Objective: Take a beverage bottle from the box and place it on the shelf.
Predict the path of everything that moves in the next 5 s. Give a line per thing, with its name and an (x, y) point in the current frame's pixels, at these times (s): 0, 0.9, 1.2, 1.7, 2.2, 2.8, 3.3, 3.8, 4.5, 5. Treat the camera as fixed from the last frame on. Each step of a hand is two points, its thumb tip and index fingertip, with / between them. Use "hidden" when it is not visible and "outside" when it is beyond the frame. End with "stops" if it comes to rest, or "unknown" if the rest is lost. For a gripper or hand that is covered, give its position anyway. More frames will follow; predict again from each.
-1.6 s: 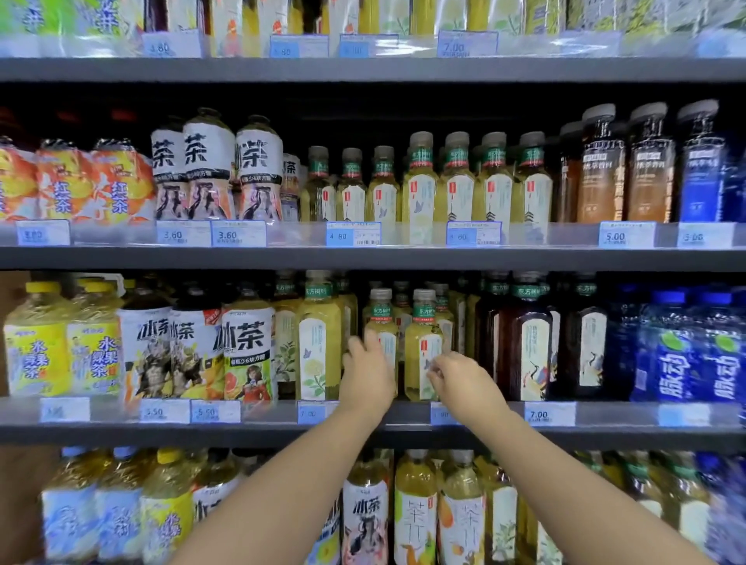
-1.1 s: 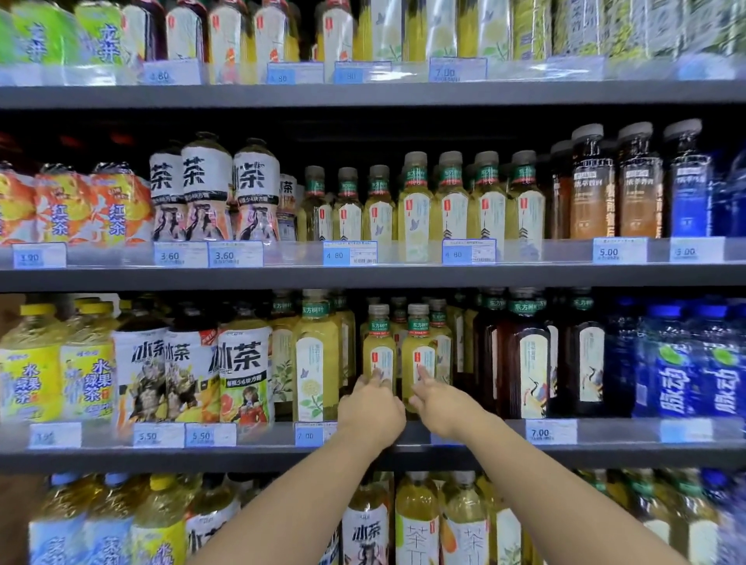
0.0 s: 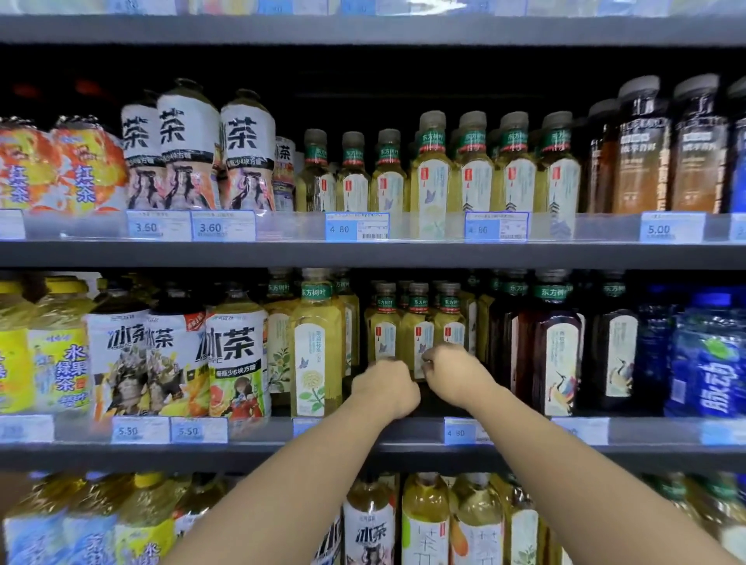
small green tea bottle: (417, 334) hidden hidden hidden hidden hidden hidden (423, 388) hidden hidden
small green tea bottle: hidden outside outside outside outside outside outside outside (422, 346) (418, 355)
small green tea bottle: hidden outside outside outside outside outside outside outside (475, 362) (456, 354)
left hand: (410, 380)/(400, 373) outside outside outside outside outside outside outside (451, 363)/(415, 318) (434, 367)/(412, 340)
right hand: (427, 363)/(425, 364) outside outside outside outside outside outside outside (456, 334)/(470, 308) (443, 348)/(465, 331)

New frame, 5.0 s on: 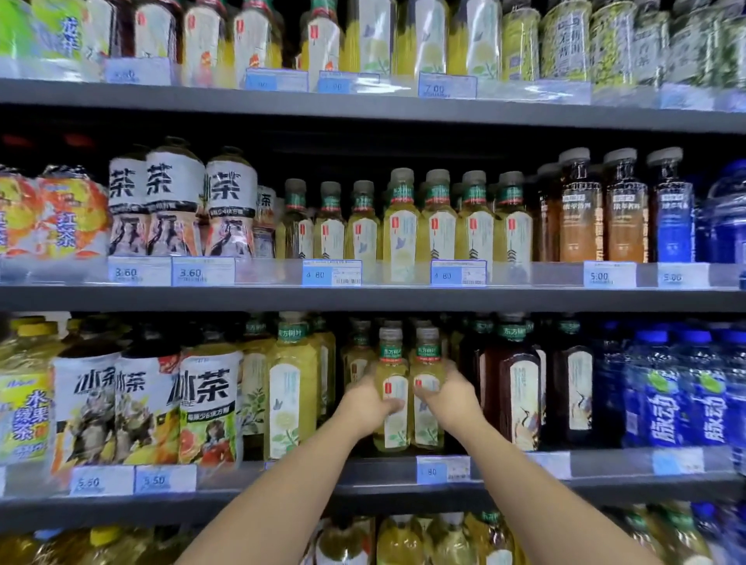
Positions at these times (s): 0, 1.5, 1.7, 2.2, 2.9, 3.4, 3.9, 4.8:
small green tea bottle: (392, 394) (398, 380) stops
small green tea bottle: (428, 391) (430, 372) stops
left hand: (408, 406)/(386, 378) outside outside outside outside outside outside outside
right hand: (416, 386)/(436, 369) outside outside outside outside outside outside outside

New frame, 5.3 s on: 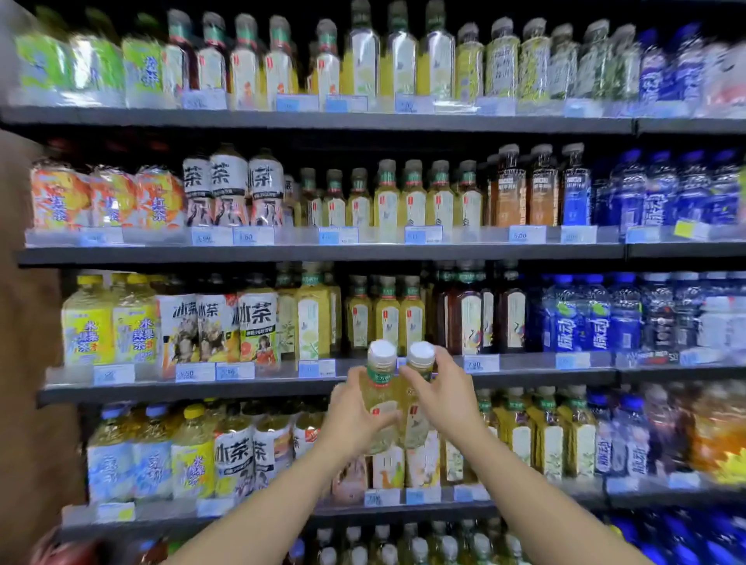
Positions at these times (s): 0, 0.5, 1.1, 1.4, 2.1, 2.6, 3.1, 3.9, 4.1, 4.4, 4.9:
small green tea bottle: (380, 400) (369, 309) (366, 321) (364, 320) stops
small green tea bottle: (417, 396) (401, 302) (407, 318) (406, 318) (420, 321) stops
left hand: (405, 413)/(377, 372) (385, 323)/(369, 296) (377, 325)/(360, 311) (369, 330)/(348, 311) (352, 333)/(349, 324) (371, 341)/(371, 342) (368, 526)/(370, 521) outside outside outside outside
right hand: (402, 368)/(416, 358) (392, 289)/(402, 276) (400, 332)/(424, 307) (387, 324)/(424, 309) (409, 329)/(438, 316) (406, 335)/(420, 329) (398, 522)/(399, 515) outside outside outside outside

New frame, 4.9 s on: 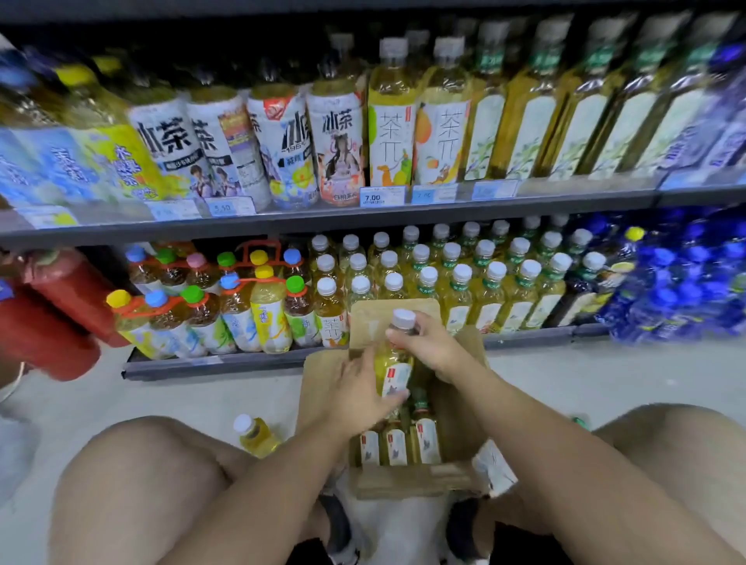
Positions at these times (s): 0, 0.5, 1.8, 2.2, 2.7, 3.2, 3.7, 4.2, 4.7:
small green tea bottle: (395, 363) (367, 323) (359, 338) (374, 283) outside outside outside outside outside
small green tea bottle: (424, 433) (424, 433) (400, 429) (434, 326) outside outside outside outside outside
left hand: (405, 389)/(378, 342) (375, 351)/(347, 301) (364, 365)/(349, 319) (394, 315)/(361, 281) outside outside outside outside outside
right hand: (384, 333)/(388, 325) (412, 324)/(400, 326) (392, 401)/(400, 398) (422, 308)/(432, 292) outside outside outside outside outside

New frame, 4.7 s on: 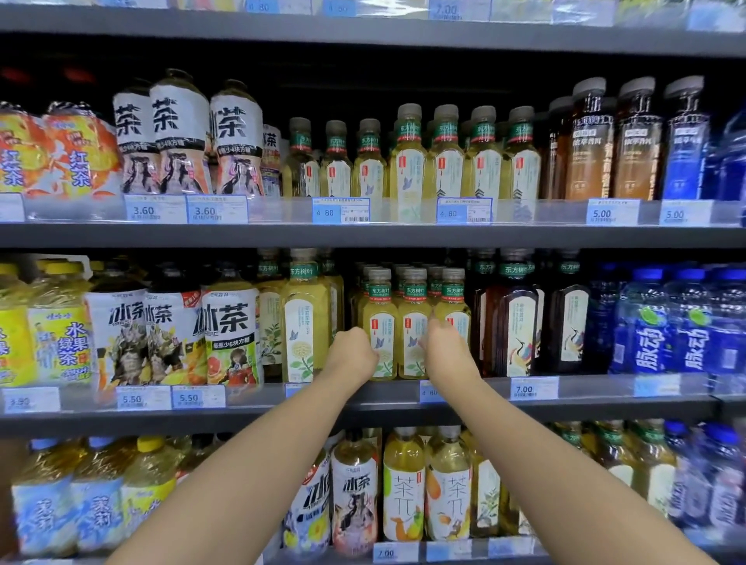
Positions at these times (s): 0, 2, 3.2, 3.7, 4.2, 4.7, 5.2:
small green tea bottle: (413, 326) hidden hidden hidden hidden hidden (424, 359)
left hand: (376, 350)/(366, 353) outside outside outside outside outside outside
right hand: (435, 352)/(433, 319) outside outside outside outside outside outside

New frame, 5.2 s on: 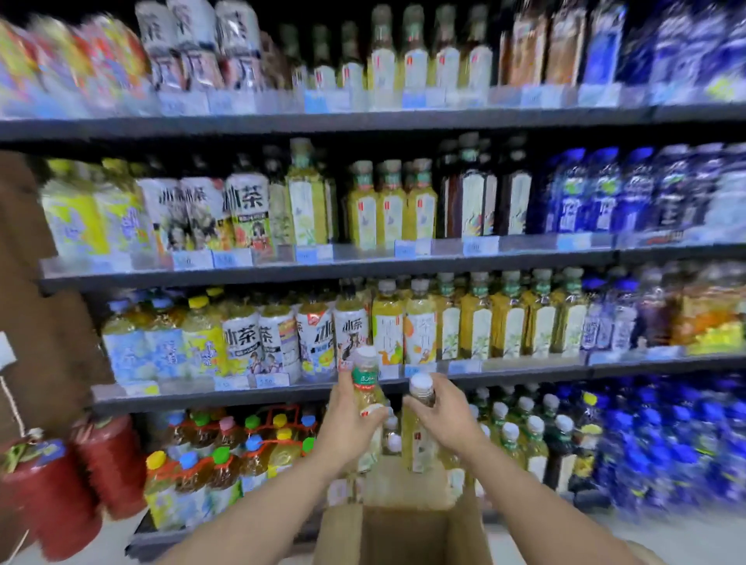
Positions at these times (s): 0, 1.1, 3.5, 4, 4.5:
small green tea bottle: (367, 408) (402, 234) hidden hidden (401, 198)
small green tea bottle: (420, 424) (429, 196) hidden hidden (428, 203)
small green tea bottle: hidden hidden outside (405, 560) (399, 425)
open cardboard box: (402, 524) hidden outside outside (403, 557)
left hand: (390, 409)/(364, 375) (418, 205)/(400, 183) (365, 563)/(379, 528) (367, 547)/(371, 519) (400, 450)/(382, 407)
right hand: (404, 397)/(414, 389) (422, 174)/(434, 173) outside (386, 549)/(397, 546) (401, 420)/(384, 392)

